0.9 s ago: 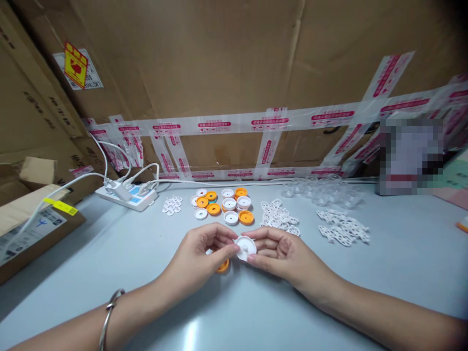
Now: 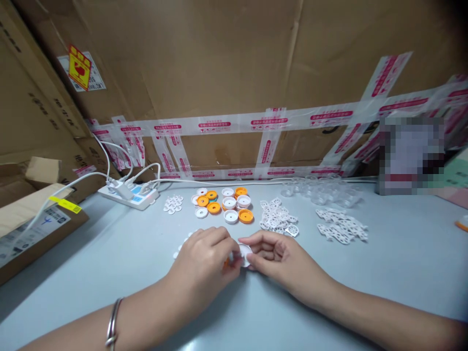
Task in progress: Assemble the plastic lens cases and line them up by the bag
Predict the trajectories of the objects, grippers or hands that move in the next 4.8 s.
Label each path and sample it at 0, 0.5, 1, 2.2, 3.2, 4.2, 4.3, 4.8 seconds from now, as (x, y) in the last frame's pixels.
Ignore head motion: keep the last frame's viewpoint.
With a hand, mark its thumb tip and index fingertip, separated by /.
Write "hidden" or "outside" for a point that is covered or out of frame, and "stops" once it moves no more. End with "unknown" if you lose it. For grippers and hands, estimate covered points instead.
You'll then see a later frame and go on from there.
orange round cap: (226, 263) (226, 261) (220, 250) (220, 263) (234, 246) (241, 256) stops
left hand: (234, 253)/(236, 258) (235, 251)/(238, 255) (238, 253)/(243, 254) (248, 278)/(238, 264) (236, 258)/(240, 239) (242, 266)/(251, 246) (244, 267)/(252, 246) (244, 266)/(254, 253)
right hand: (239, 259)/(238, 246) (240, 257)/(237, 245) (246, 248)/(240, 241) (247, 272)/(235, 245) (243, 261)/(238, 240) (242, 270)/(249, 253) (243, 270)/(247, 250) (244, 273)/(250, 253)

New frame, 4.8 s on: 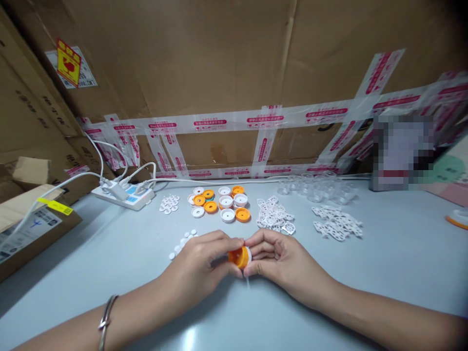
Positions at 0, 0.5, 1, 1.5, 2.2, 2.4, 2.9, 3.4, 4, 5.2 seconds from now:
white lens holder stem: hidden hidden hidden (317, 224) (282, 202) (252, 237) (247, 250) (250, 229) (247, 234) (244, 236)
white perforated lens basket: hidden hidden hidden hidden hidden hidden hidden hidden (275, 191) (248, 233)
left hand: (240, 265)/(250, 252) (240, 266)/(248, 250) (235, 270)/(247, 251) (245, 271)/(249, 245) (251, 273)/(248, 237) (242, 259)/(246, 245) (235, 257)/(243, 261) (236, 232)/(240, 236) (234, 238)/(239, 242) (237, 242)/(240, 244)
right hand: (240, 273)/(246, 252) (240, 264)/(244, 246) (284, 206)/(294, 210) (322, 230)/(314, 226) (279, 204)/(284, 198) (249, 239)/(260, 228) (245, 253)/(257, 243) (280, 198)/(270, 196) (273, 195)/(276, 198) (246, 237)/(238, 229)

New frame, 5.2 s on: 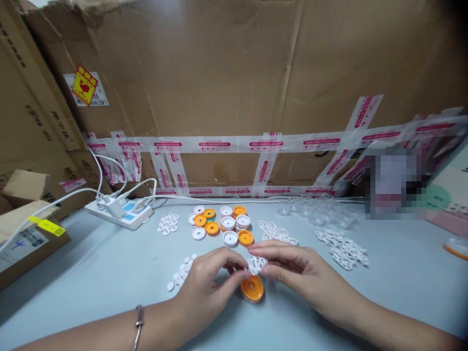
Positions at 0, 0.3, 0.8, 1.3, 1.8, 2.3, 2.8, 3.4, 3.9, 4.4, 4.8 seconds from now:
white lens holder stem: (253, 266) (254, 271) (256, 274) (259, 279) (262, 279) (258, 274) (249, 254) (251, 258) stops
white perforated lens basket: (258, 263) (258, 269) (259, 272) (262, 277) (265, 277) (262, 275) (252, 253) (255, 257) stops
white perforated lens basket: hidden hidden hidden hidden hidden hidden hidden (299, 239) (287, 226) (270, 237) (267, 244)
left hand: (245, 272)/(249, 275) (244, 274)/(250, 277) (246, 277)/(250, 280) (248, 282)/(256, 288) (253, 287)/(259, 288) (247, 274)/(251, 276) (241, 258)/(240, 257) (241, 261)/(243, 261) (238, 259)/(241, 259) (238, 261)/(241, 261) (237, 263)/(242, 264)
right hand: (257, 268)/(246, 258) (254, 276)/(241, 262) (255, 283)/(247, 264) (259, 293)/(257, 273) (260, 293)/(262, 275) (262, 281)/(255, 281) (288, 230)/(291, 229) (303, 242)/(308, 243) (283, 222)/(277, 210) (270, 241)/(265, 231) (266, 249)/(257, 238)

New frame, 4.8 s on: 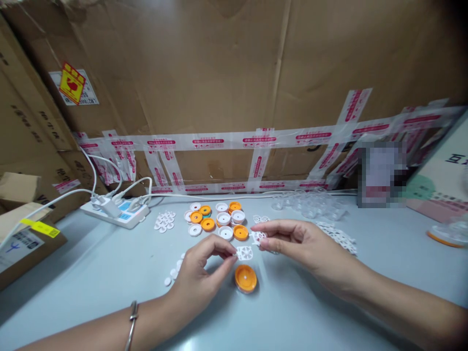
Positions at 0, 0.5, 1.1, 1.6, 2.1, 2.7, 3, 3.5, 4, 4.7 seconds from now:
orange round cap: (246, 278) (246, 278) (246, 278) (246, 278) (246, 278) (246, 279) (245, 277) (244, 278) (244, 276) (243, 266)
white lens holder stem: (244, 253) (245, 258) (247, 262) (249, 263) (247, 261) (252, 252) (248, 269) (245, 272) (246, 270) (242, 256)
white perforated lens basket: (258, 238) (250, 254) (251, 258) (252, 261) (250, 258) (254, 249) (249, 266) (246, 270) (246, 268) (242, 253)
left hand: (231, 257)/(235, 258) (234, 262)/(238, 262) (237, 265)/(242, 269) (237, 267)/(243, 272) (236, 266)/(240, 270) (250, 299)/(243, 270) (251, 295)/(245, 274) (251, 292)/(247, 275) (250, 292)/(247, 272) (252, 281)/(244, 254)
right hand: (257, 242)/(249, 232) (249, 259)/(242, 249) (248, 266)/(244, 254) (249, 270)/(246, 257) (247, 262)/(242, 251) (250, 253)/(246, 244) (249, 272)/(245, 268) (250, 277)/(247, 283) (252, 274)/(242, 263) (280, 207)/(273, 205)

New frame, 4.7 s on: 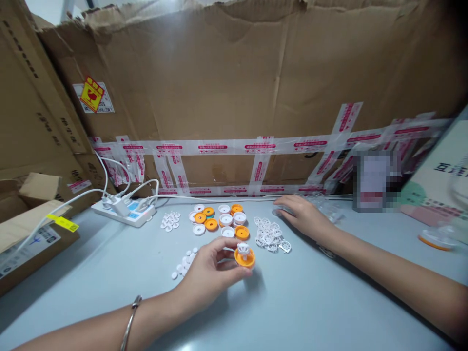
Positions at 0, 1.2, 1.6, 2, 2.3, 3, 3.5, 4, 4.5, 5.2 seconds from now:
orange round cap: (245, 258) (247, 265) (247, 265) (247, 263) (247, 264) (248, 266) (248, 267) (249, 267) (246, 262) (232, 243)
white lens holder stem: (244, 251) (247, 256) (247, 256) (247, 255) (247, 255) (248, 259) (248, 258) (250, 256) (248, 251) (232, 234)
white perforated lens basket: (244, 249) (247, 254) (247, 254) (247, 253) (247, 253) (248, 257) (248, 256) (250, 253) (249, 249) (232, 232)
clear plastic cup: hidden (246, 252) (247, 252) (247, 251) (246, 251) (248, 255) (248, 254) (250, 253) (248, 249) (232, 232)
left hand: (253, 272)/(246, 249) (260, 277)/(248, 257) (260, 277)/(249, 257) (257, 275)/(247, 256) (257, 276)/(250, 257) (256, 278)/(254, 259) (257, 278)/(254, 258) (259, 277)/(254, 259) (258, 274)/(252, 259) (242, 250)/(237, 239)
right hand: (279, 209)/(273, 207) (251, 252)/(243, 253) (251, 253)/(242, 255) (251, 254)/(242, 250) (249, 255)/(243, 252) (252, 254)/(248, 254) (249, 258)/(247, 254) (247, 255)/(250, 250) (248, 256)/(254, 225) (267, 229)/(256, 227)

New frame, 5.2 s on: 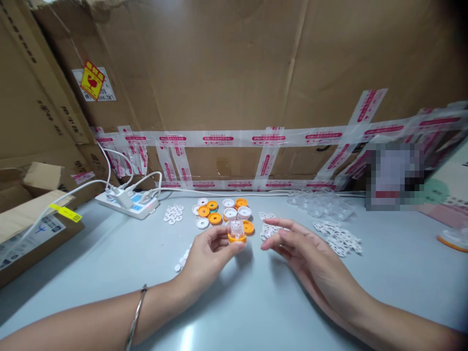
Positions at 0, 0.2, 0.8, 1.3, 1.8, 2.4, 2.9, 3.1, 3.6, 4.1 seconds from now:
orange round cap: (237, 238) (251, 255) (240, 242) (252, 254) (252, 255) (252, 258) (251, 264) (251, 268) (249, 266) (250, 263)
white lens holder stem: (237, 229) (252, 243) (240, 232) (249, 240) (250, 241) (255, 246) (251, 250) (249, 253) (250, 254) (248, 250)
white perforated lens basket: (237, 227) (252, 241) (240, 230) (249, 238) (250, 239) (255, 244) (251, 248) (249, 251) (251, 252) (248, 248)
clear plastic cup: (236, 227) (252, 241) (240, 229) (249, 237) (250, 238) (255, 244) (251, 247) (249, 250) (251, 252) (248, 247)
left hand: (248, 246)/(242, 234) (261, 264)/(255, 249) (249, 248)/(241, 235) (256, 263)/(251, 247) (256, 263)/(254, 250) (255, 267)/(258, 250) (261, 276)/(244, 258) (263, 281)/(239, 258) (264, 281)/(240, 255) (262, 278)/(242, 259)
right hand: (276, 224)/(263, 222) (269, 233)/(258, 218) (270, 238)/(265, 234) (252, 269)/(248, 253) (254, 268)/(239, 244) (256, 267)/(241, 246) (252, 279)/(246, 259) (256, 281)/(245, 260) (247, 289)/(242, 260) (248, 284)/(243, 260)

